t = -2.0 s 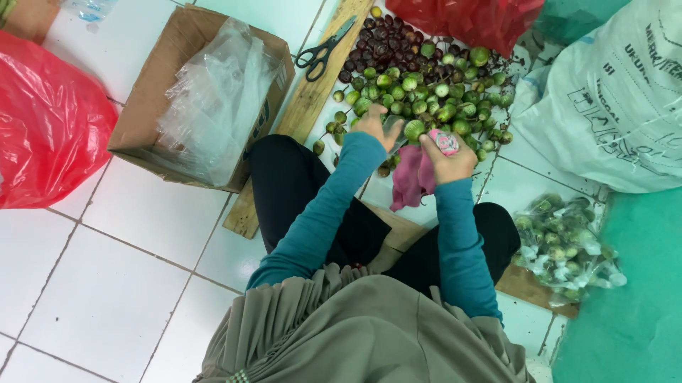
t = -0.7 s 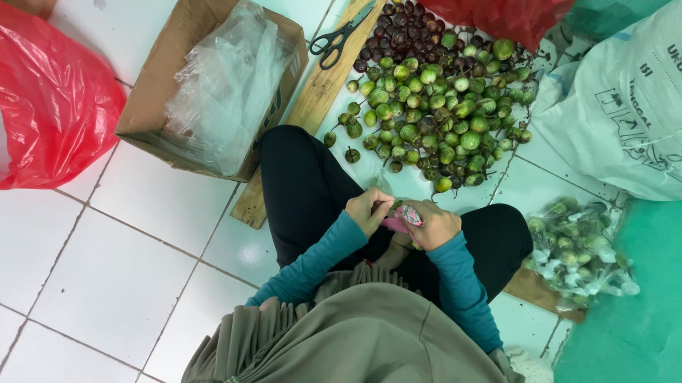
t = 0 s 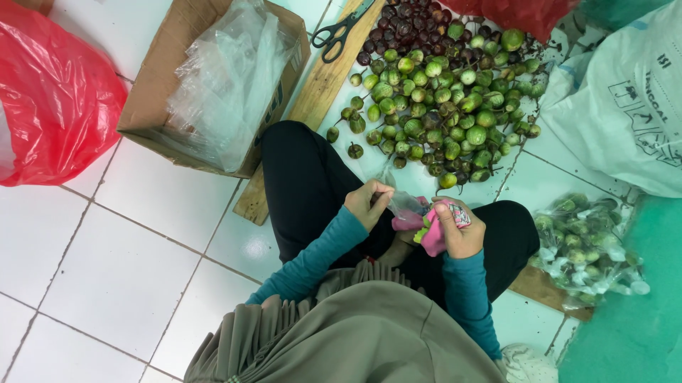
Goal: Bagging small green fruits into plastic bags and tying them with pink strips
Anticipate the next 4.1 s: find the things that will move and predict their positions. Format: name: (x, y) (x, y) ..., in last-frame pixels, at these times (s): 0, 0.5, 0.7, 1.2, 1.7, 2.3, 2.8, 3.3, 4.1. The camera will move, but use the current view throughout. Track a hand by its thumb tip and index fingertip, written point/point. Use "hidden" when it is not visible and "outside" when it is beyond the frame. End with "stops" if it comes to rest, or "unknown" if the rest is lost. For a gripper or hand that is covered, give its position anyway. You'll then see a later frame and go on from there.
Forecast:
pink patterned cloth: (428, 224) (425, 222) (433, 220) (437, 221) (436, 218) (432, 218) (433, 218) (432, 218) (435, 192)
small clear bag with green fruits: (397, 197) (378, 208) (392, 209) (408, 209) stops
left hand: (389, 192)/(390, 190) (386, 217)/(383, 216) (384, 198)/(383, 201) (362, 155)/(360, 141) (358, 117)/(336, 96) (350, 139)/(337, 112) (349, 111)/(347, 93) (362, 112)/(363, 91) (438, 219)/(430, 199)
right hand: (436, 203)/(434, 202) (447, 198)/(437, 202) (453, 198)/(444, 202) (458, 197)/(449, 200) (450, 196)/(443, 199) (446, 197)/(439, 199) (444, 197)/(438, 199) (443, 200)/(436, 201) (438, 203)/(441, 184)

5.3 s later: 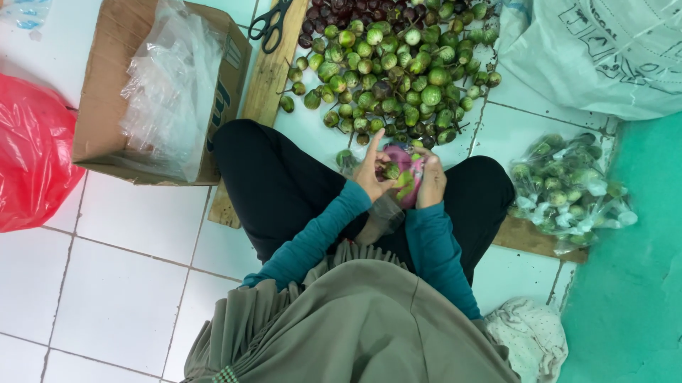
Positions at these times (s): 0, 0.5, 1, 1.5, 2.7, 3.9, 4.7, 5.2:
pink patterned cloth: (403, 172) (396, 169) (400, 169) (397, 167) (386, 160) (388, 166) (396, 155) (392, 159)
left hand: (402, 167)/(384, 133) (396, 175)/(362, 128) (407, 183)/(386, 132) (403, 188)/(398, 140) (398, 184)/(392, 138) (401, 185)/(397, 141) (387, 160)/(388, 165) (390, 158)/(390, 170)
right hand: (427, 156)/(409, 147) (418, 154)/(427, 138) (410, 156)/(424, 143) (399, 158)/(416, 144) (399, 160)/(399, 151) (411, 157)/(408, 148) (382, 170)/(385, 152) (398, 168)/(397, 151)

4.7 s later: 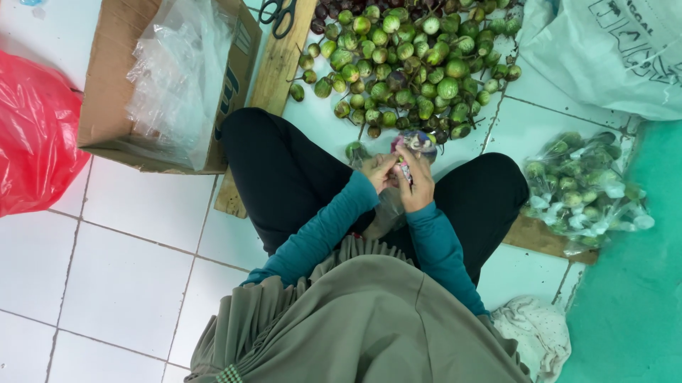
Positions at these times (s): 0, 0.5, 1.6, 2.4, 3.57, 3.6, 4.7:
pink patterned cloth: (410, 151) (406, 155) (395, 170) (396, 189) stops
small clear bag with green fruits: (378, 189) (378, 189) (348, 184) (318, 171) (237, 156) (237, 156) (81, 214)
small round green fruit: (400, 163) (409, 161) (399, 161) (426, 165) hidden hidden hidden
left hand: (398, 154)/(398, 159) (401, 152)/(400, 164) (388, 161)/(386, 173) (385, 186)/(378, 189) (358, 129)/(352, 140) (357, 127)/(351, 140) (348, 118)/(347, 119)
right hand: (394, 166)/(398, 148) (411, 164)/(411, 146) (407, 166)/(410, 153) (443, 168)/(438, 155) (369, 135)/(373, 132) (369, 135)/(373, 132) (368, 141)/(374, 141)

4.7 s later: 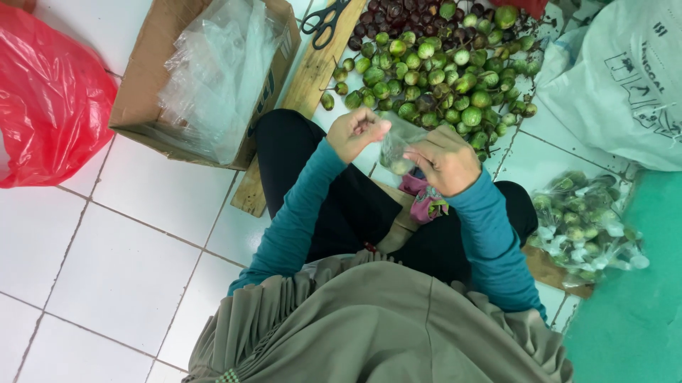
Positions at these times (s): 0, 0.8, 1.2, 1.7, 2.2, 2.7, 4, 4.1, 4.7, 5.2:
small clear bag with green fruits: (400, 146) (433, 181) (435, 177) (426, 184) (421, 196) (420, 189) (417, 182) (417, 180) (416, 186) (407, 209)
left hand: (387, 128)/(384, 130) (448, 215)/(447, 196) (435, 204)/(424, 209) (427, 220)/(426, 216) (427, 213)/(415, 226) (423, 209)/(414, 220) (405, 185)/(401, 199) (404, 183)/(400, 197) (409, 193)/(401, 206) (411, 207)/(396, 215)
right hand: (403, 152)/(408, 153) (427, 141)/(430, 141) (447, 152)/(449, 139) (462, 194)/(470, 190) (425, 193)/(426, 179) (415, 204)/(416, 163) (452, 162)/(452, 157) (453, 168)/(456, 155) (476, 179)/(477, 169) (408, 215)/(413, 212)

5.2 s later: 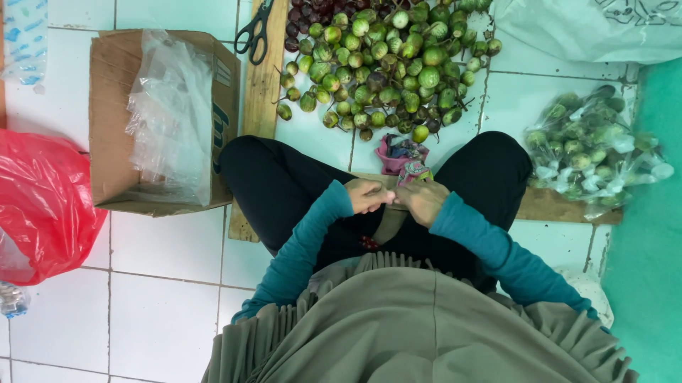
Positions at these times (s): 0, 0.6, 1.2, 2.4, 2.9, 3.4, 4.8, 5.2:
small clear bag with green fruits: (390, 196) (382, 176) (379, 171) (379, 173) (383, 170) (501, 156) (594, 134) hidden
left hand: (391, 194)/(381, 205) (384, 158)/(386, 145) (374, 162)/(370, 158) (369, 167)/(371, 164) (373, 168)/(380, 159) (493, 177)/(506, 148) (573, 141)/(581, 125) (500, 119)/(503, 103)
right hand: (394, 201)/(399, 196) (386, 156)/(384, 160) (377, 164)/(375, 158) (376, 169)/(378, 144) (390, 159)/(389, 154) (509, 147)/(509, 138) (622, 120)/(616, 117) (543, 113)/(536, 104)

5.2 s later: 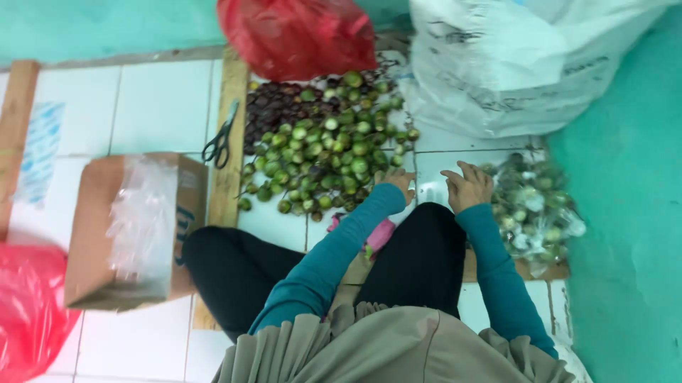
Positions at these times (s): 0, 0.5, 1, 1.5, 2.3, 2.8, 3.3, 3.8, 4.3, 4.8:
bunch of empty clear plastic bags: hidden hidden hidden hidden hidden hidden (152, 232) (181, 242) (212, 229) (223, 227)
left hand: (414, 189)/(416, 176) (273, 229)/(270, 225) (175, 269)/(168, 268) (199, 281)/(197, 288) (186, 298)/(194, 299) (193, 291)/(198, 299) (181, 295)/(189, 296) (184, 290)/(190, 291) (173, 294)/(177, 295) (187, 260)/(161, 249)
right hand: (449, 179)/(442, 173) (282, 216)/(277, 212) (193, 264)/(188, 252) (161, 266)/(167, 250) (181, 255)/(187, 249) (175, 254)/(186, 251) (173, 248)/(176, 243) (220, 248)/(215, 246) (267, 241)/(240, 229) (348, 231)/(345, 216)

